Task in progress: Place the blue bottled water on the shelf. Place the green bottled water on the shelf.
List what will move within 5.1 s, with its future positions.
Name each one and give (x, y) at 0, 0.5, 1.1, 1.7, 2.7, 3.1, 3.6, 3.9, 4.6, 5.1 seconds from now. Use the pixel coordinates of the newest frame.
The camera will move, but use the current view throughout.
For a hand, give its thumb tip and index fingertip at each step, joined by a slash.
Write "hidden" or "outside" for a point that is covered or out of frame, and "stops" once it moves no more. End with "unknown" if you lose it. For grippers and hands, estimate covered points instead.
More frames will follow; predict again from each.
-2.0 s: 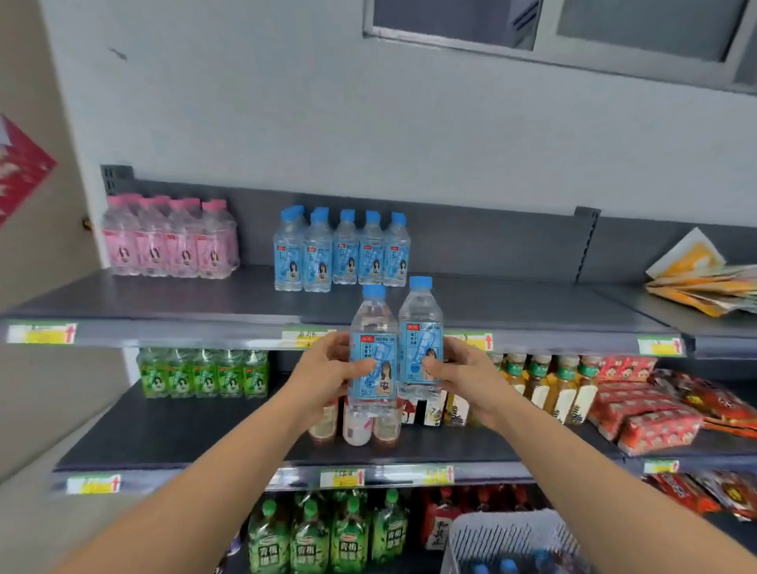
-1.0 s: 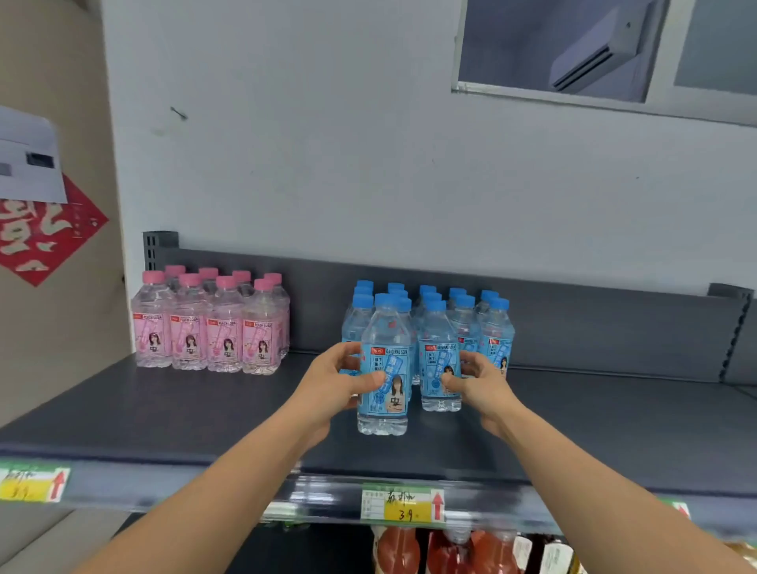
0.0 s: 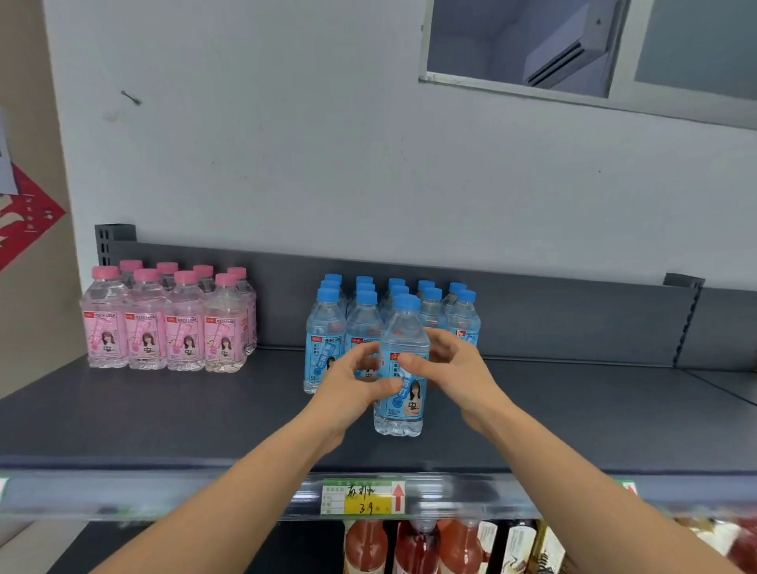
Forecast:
blue-label water bottle: (402, 367) (442, 358) (437, 351) (439, 344) stops
left hand: (402, 380)/(391, 346) (347, 358)/(327, 335) (340, 366)/(320, 337) (350, 381)/(320, 353) outside outside outside outside outside unknown
right hand: (398, 360)/(408, 333) (438, 355)/(454, 335) (430, 363)/(449, 347) (454, 383)/(468, 365) outside outside outside outside outside unknown

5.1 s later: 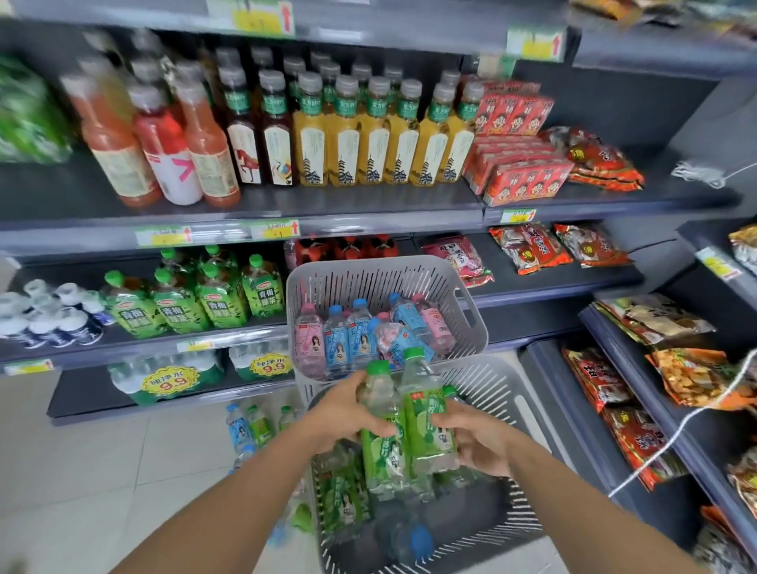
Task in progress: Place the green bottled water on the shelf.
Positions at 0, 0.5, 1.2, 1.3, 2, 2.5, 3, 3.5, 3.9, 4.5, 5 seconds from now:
green-label water bottle: (426, 413) (308, 341) outside outside outside outside outside outside outside outside outside
green-label water bottle: (383, 431) (229, 357) outside outside outside outside outside outside outside outside outside
left hand: (397, 435)/(370, 368) (236, 342)/(215, 311) outside outside outside outside outside outside outside outside outside
right hand: (422, 431)/(419, 404) (292, 364)/(310, 334) outside outside outside outside outside outside outside outside outside

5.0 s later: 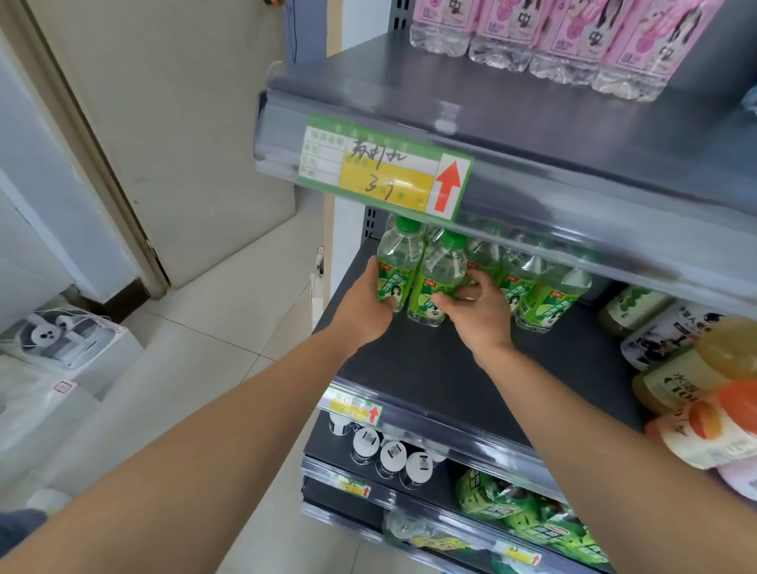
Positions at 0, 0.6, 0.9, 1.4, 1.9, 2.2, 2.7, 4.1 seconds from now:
left hand: (389, 299)/(392, 262) (389, 303)/(391, 259) (400, 324)/(393, 302) (547, 523)/(540, 488) outside outside outside unknown
right hand: (431, 292)/(461, 268) (431, 288)/(451, 277) (473, 333)/(487, 310) outside/(716, 554) outside unknown

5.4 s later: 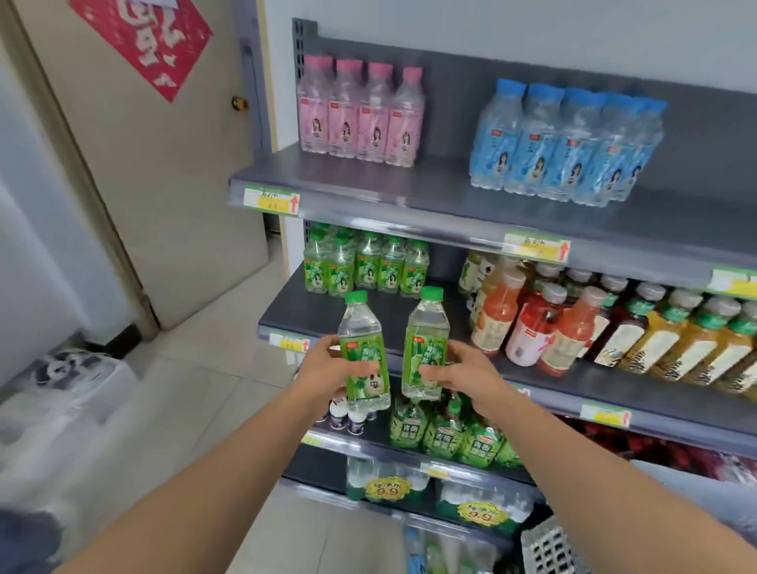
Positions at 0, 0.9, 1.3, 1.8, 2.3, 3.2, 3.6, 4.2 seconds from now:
green-label water bottle: (425, 346) (371, 286) (368, 278) stops
green-label water bottle: (363, 354) (329, 301) (326, 301) (352, 298) (384, 294) (390, 281) stops
left hand: (380, 368)/(359, 345) (337, 305)/(324, 291) (331, 308)/(321, 291) (363, 305)/(347, 288) (377, 311)/(360, 284) (327, 289)/(308, 265) (325, 289)/(315, 264) (405, 329)/(405, 323)
right hand: (416, 372)/(424, 349) (360, 301)/(374, 286) (357, 289)/(374, 279) (344, 278)/(355, 277) (377, 288)/(387, 269) (384, 287)/(399, 277) (385, 289)/(399, 280) (472, 362)/(471, 358)

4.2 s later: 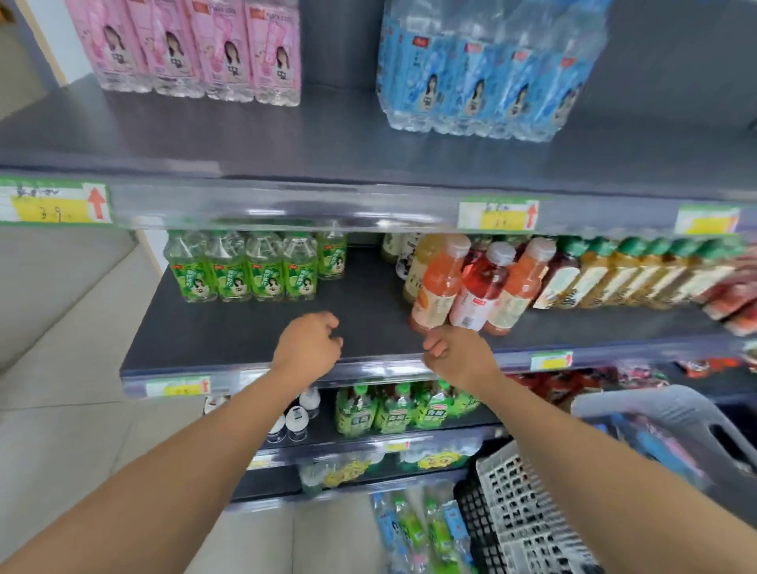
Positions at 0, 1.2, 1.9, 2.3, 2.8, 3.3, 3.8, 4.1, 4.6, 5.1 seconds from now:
green-label water bottle: hidden outside outside outside outside outside (599, 511) (464, 458) (363, 312) (342, 283)
green-label water bottle: hidden outside outside outside outside outside (552, 573) (394, 553) (294, 381) (280, 324)
left hand: (338, 337)/(336, 325) outside outside/(665, 567) outside outside/(750, 562) outside/(702, 515) (559, 543)/(494, 483) (404, 517)/(356, 470) (303, 363)/(268, 340) (286, 311)/(258, 296)
right hand: (426, 356)/(423, 350) outside outside outside outside outside (624, 573)/(569, 474) (480, 526)/(451, 417) (358, 334)/(373, 301) (334, 302)/(353, 274)

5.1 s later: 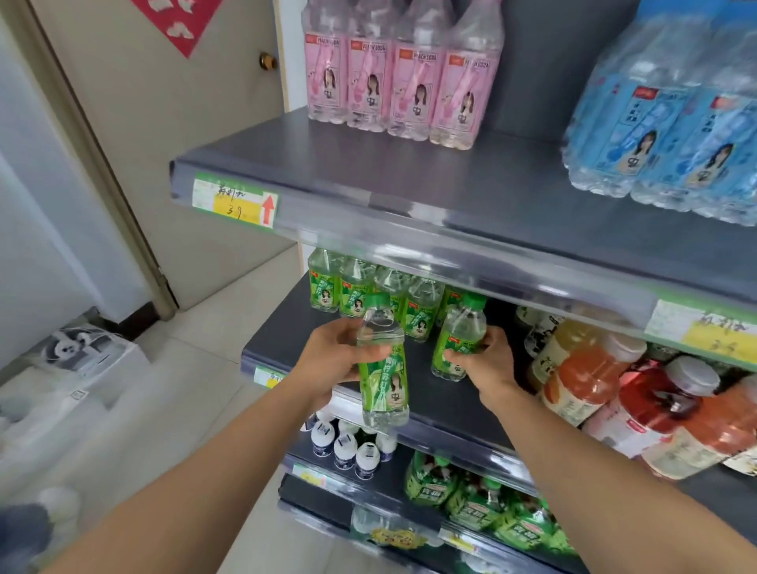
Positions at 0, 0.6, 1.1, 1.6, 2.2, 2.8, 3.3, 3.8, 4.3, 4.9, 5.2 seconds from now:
green-label water bottle: (459, 338) (455, 320) (453, 318) (453, 318) (453, 318) (453, 318) (453, 318) hidden hidden hidden hidden
green-label water bottle: (382, 363) (362, 349) (328, 326) (312, 307) (311, 294) (313, 294) (313, 294) hidden hidden hidden hidden
left hand: (393, 352)/(371, 325) (370, 341)/(358, 318) (337, 326)/(332, 299) (297, 331)/(290, 298) (287, 328)/(308, 286) (299, 349)/(311, 329) (479, 562)/(494, 540) outside outside outside outside
right hand: (444, 356)/(473, 332) (438, 329)/(477, 318) (319, 350)/(340, 311) (299, 326)/(325, 297) (301, 311)/(326, 290) (357, 359)/(368, 349) outside outside outside outside outside

